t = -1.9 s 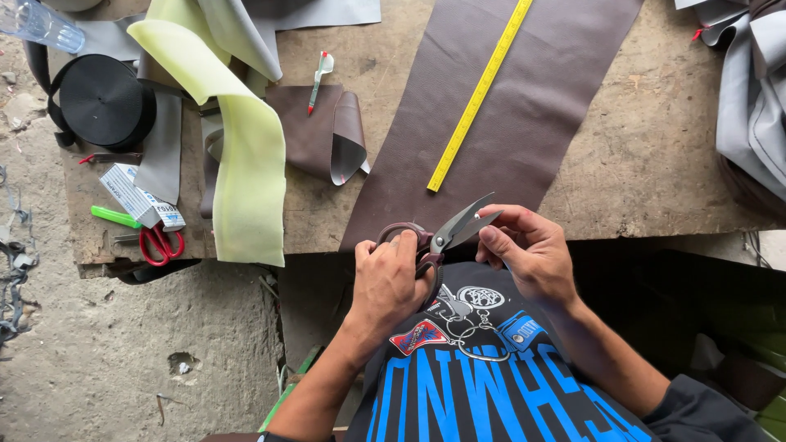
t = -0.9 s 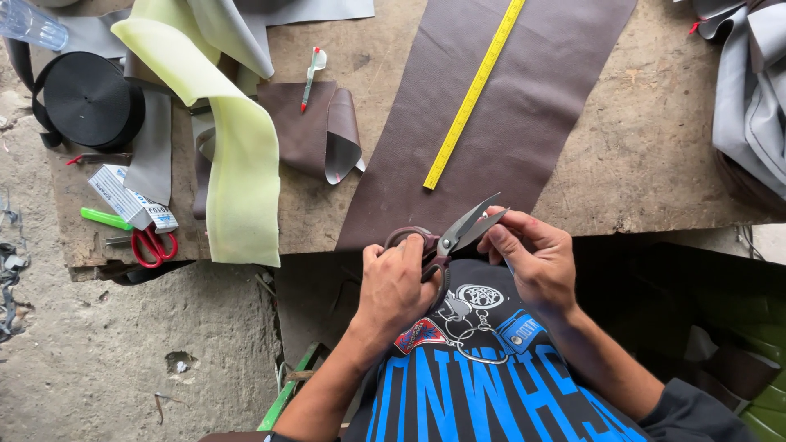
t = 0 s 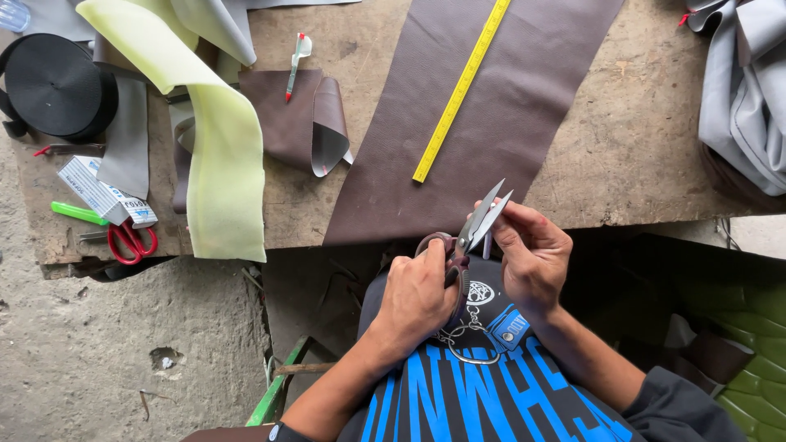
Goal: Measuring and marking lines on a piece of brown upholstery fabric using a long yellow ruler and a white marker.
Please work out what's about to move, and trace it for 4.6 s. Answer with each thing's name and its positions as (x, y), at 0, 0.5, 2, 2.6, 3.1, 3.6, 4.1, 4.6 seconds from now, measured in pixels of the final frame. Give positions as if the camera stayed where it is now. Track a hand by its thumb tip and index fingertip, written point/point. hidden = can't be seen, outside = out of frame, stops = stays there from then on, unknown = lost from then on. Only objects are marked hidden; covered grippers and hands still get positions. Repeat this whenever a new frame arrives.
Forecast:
scissors with maroon-grey handles: (461, 246) (460, 243) (407, 234) (341, 186) (292, 179) stops
white marker: (490, 233) (488, 230) (489, 235) (503, 227) (441, 225) (434, 242) (498, 249) (548, 260)
left hand: (459, 269)/(448, 260) (461, 267)/(446, 256) (416, 253)/(399, 252) (361, 203)/(338, 206) (304, 202)/(279, 195) (304, 209)/(276, 195) (486, 256)/(479, 228) (532, 268)/(542, 261)
right hand: (488, 217)/(494, 199) (488, 215)/(494, 197) (493, 214)/(486, 197) (500, 201)/(493, 190) (432, 234)/(436, 199) (428, 244)/(423, 225) (511, 227)/(500, 205) (577, 236)/(571, 232)

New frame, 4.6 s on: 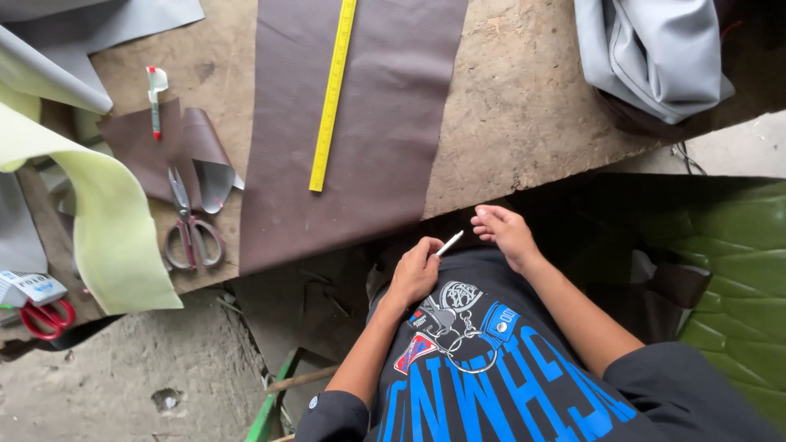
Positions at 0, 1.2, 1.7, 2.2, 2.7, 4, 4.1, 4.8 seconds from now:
white marker: (448, 244) (473, 238) hidden hidden hidden hidden hidden hidden
left hand: (434, 256)/(443, 246) (475, 244)/(474, 225) (476, 207)/(477, 201) (480, 196)/(478, 201) (479, 195)/(480, 199) (481, 200)/(480, 202) stops
right hand: (478, 212)/(476, 207) (545, 187)/(545, 174) (569, 166)/(566, 153) (625, 186)/(623, 174) (637, 194)/(638, 182) stops

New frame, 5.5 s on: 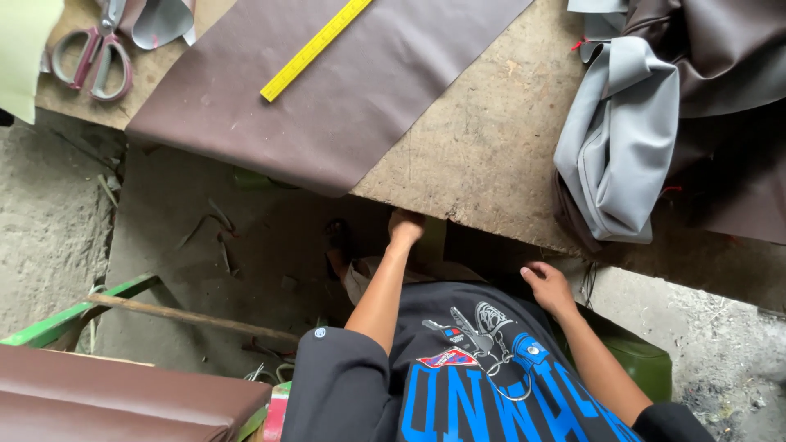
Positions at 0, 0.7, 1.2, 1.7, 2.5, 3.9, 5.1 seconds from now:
white marker: hidden (361, 236) (274, 150) (279, 58) outside outside outside
long yellow ruler: (314, 48) (314, 48) (314, 48) (314, 48) (314, 48) (314, 48) outside
left hand: (418, 215)/(415, 219) (356, 235)/(360, 226) (270, 159)/(271, 155) (280, 45)/(296, 45) outside outside outside
right hand: (521, 268)/(527, 263) (449, 230)/(448, 222) (286, 146)/(285, 135) (317, 35)/(314, 43) outside outside outside

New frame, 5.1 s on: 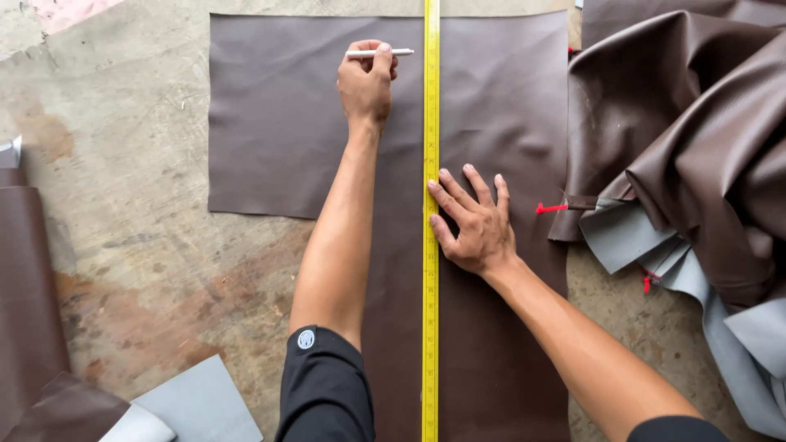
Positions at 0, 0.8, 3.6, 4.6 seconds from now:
white marker: (379, 53) (410, 25) outside outside
long yellow ruler: (431, 233) (438, 230) (449, 312) (415, 346)
left hand: (385, 46)/(388, 52) (411, 9)/(407, 31) outside outside

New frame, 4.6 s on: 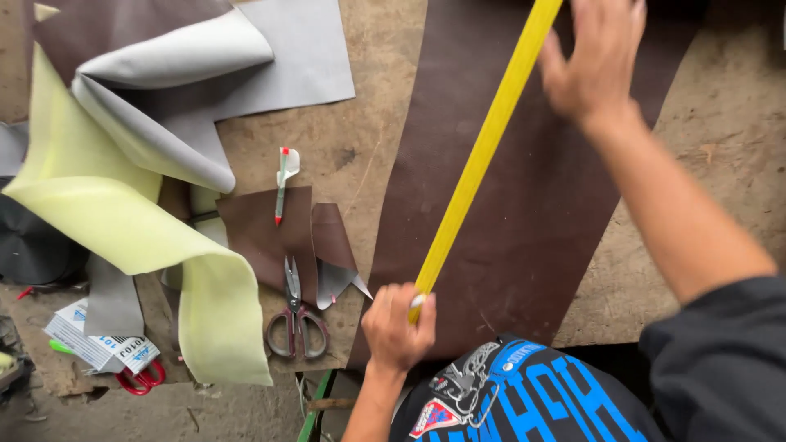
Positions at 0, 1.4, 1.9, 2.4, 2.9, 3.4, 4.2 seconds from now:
white marker: (418, 302) (336, 441) (377, 433) (425, 422) (414, 410) (401, 408) (400, 408)
long yellow ruler: (494, 125) (396, 210) (436, 173) (483, 129) (487, 229) (468, 257) (473, 241)
long brown upholstery fabric piece: (528, 129) (529, 117) (542, 79) (557, 35) (530, 177) stops
left hand: (429, 296)/(417, 291) (336, 431)/outside unknown

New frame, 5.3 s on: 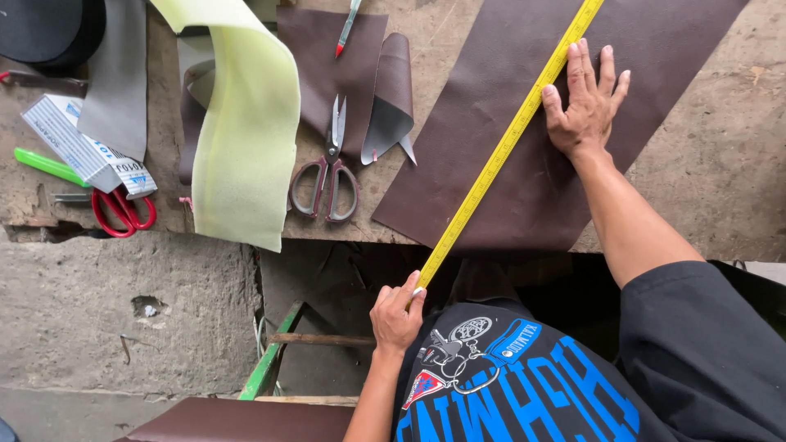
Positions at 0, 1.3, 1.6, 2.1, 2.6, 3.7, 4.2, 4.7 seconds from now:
white marker: (418, 292) (414, 290) (413, 290) (414, 289) (397, 292) outside outside outside
long yellow ruler: (516, 129) (518, 123) (518, 122) (518, 122) (509, 101) stops
left hand: (420, 291)/(417, 273) (418, 288)/(413, 271) (417, 289)/(412, 271) (418, 289)/(413, 270) (402, 287)/(392, 270) outside outside outside
right hand: (547, 88)/(573, 45) (545, 88)/(571, 46) (543, 89)/(571, 46) (544, 88)/(571, 44) (543, 87)/(572, 44) (549, 74)/(578, 28) (559, 68)/(591, 21) (560, 68)/(593, 19)

